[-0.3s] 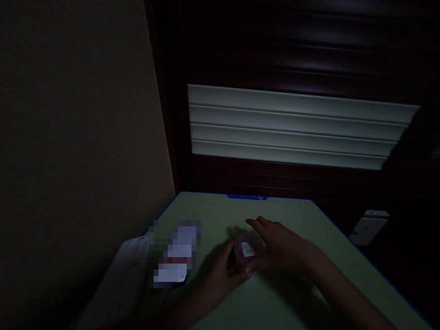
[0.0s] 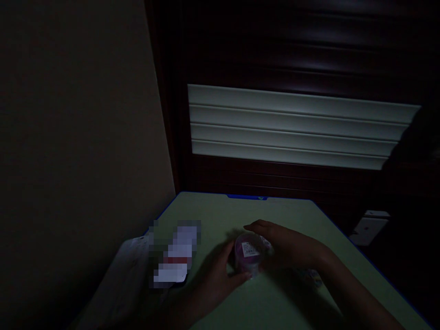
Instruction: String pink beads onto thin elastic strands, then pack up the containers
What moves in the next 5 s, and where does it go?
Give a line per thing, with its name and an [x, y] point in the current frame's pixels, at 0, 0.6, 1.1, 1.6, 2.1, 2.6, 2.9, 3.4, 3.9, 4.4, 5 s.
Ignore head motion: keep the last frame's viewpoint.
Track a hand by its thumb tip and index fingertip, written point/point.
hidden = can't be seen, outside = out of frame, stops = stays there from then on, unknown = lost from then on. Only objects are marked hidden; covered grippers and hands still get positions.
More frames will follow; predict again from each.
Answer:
right hand: [265, 271]/[244, 234] [263, 266]/[243, 247] [257, 271]/[245, 248] [245, 269]/[252, 241] [256, 273]/[247, 220] [264, 267]/[241, 246] [258, 270]/[246, 254] [245, 268]/[251, 240] [244, 262]/[253, 241] [264, 275]/[240, 241] [255, 273]/[242, 243]

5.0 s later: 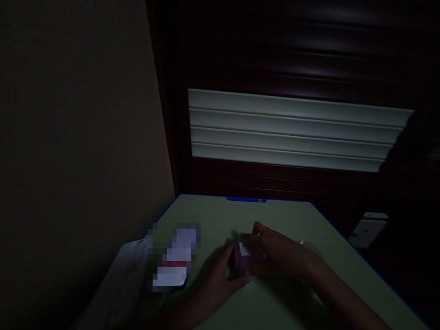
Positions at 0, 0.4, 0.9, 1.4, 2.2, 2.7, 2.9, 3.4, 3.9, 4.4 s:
right hand: [254, 276]/[241, 246] [237, 266]/[248, 244] [248, 254]/[248, 236] [264, 273]/[240, 248] [245, 270]/[245, 244] [241, 268]/[242, 237] [255, 279]/[242, 229] [260, 277]/[238, 249] [256, 277]/[243, 250] [249, 275]/[248, 246]

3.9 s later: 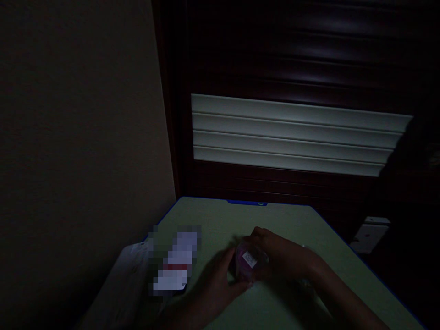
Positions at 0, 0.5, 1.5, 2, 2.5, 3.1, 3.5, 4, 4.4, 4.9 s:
small tub with pink contents: [247, 269] [245, 270] [245, 268] [246, 269] [230, 253] [221, 249] [221, 247] stops
clear lid with white barcode label: [251, 258] [248, 257] [247, 255] [249, 256] [233, 242] [222, 237] stops
clear jar of colorful elastic bands: [307, 266] [307, 266] [307, 266] [307, 266] [307, 266] [307, 266] [307, 266] [302, 269] [303, 269] [279, 288]
right hand: [257, 282]/[244, 254] [250, 280]/[249, 250] [245, 280]/[251, 249] [254, 279]/[249, 251] [234, 261]/[234, 241] [221, 255]/[224, 231] [288, 246]/[284, 224] [320, 295]/[302, 243] [318, 295]/[303, 250] [299, 329]/[279, 262]

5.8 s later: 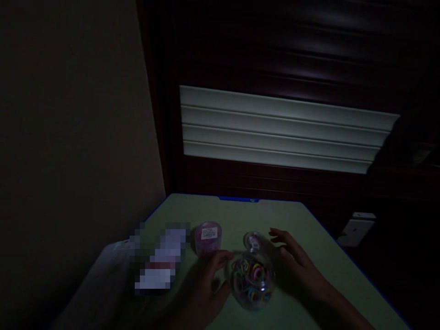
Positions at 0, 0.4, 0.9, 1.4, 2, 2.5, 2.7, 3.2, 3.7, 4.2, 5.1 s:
clear lid with pink sticker: [253, 242] [253, 242] [252, 242] [256, 240] [265, 255] [258, 268] stops
left hand: [223, 284]/[232, 260] [243, 306]/[239, 251] [248, 315]/[246, 255] [249, 315]/[246, 255] [249, 315]/[246, 255] [250, 313]/[249, 255] [250, 314]/[249, 255] [250, 316]/[248, 254] [252, 314]/[250, 255] [252, 315]/[249, 255] [250, 316]/[248, 252]
right hand: [279, 254]/[271, 233] [264, 258]/[260, 230] [254, 254]/[249, 237] [258, 250]/[255, 235] [271, 276]/[260, 245] [268, 294]/[251, 259] [269, 294]/[249, 257] [268, 295]/[247, 259] [265, 309]/[247, 257] [268, 294]/[256, 259] [262, 294]/[253, 259]

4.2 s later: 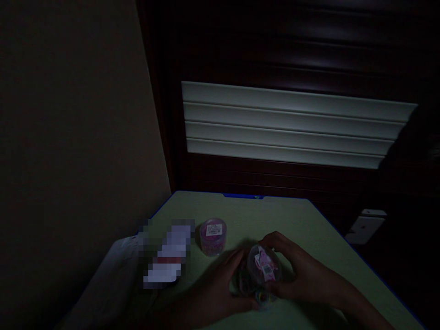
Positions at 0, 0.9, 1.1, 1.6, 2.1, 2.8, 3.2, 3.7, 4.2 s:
right hand: [275, 291]/[262, 256] [268, 292]/[259, 256] [269, 299]/[259, 255] [280, 299]/[263, 241] [276, 292]/[257, 254] [260, 296]/[262, 259] [259, 304]/[261, 258] [271, 306]/[261, 232] [279, 289]/[260, 241]

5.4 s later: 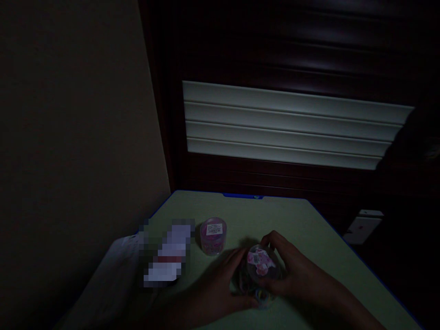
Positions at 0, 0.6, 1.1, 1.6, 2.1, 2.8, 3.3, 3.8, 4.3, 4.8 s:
right hand: [267, 285]/[264, 254] [259, 281]/[260, 253] [267, 301]/[259, 232] [275, 299]/[260, 238] [274, 290]/[258, 247] [266, 296]/[254, 254] [261, 289]/[257, 253] [258, 287]/[260, 255] [272, 309]/[258, 235] [272, 292]/[256, 248]

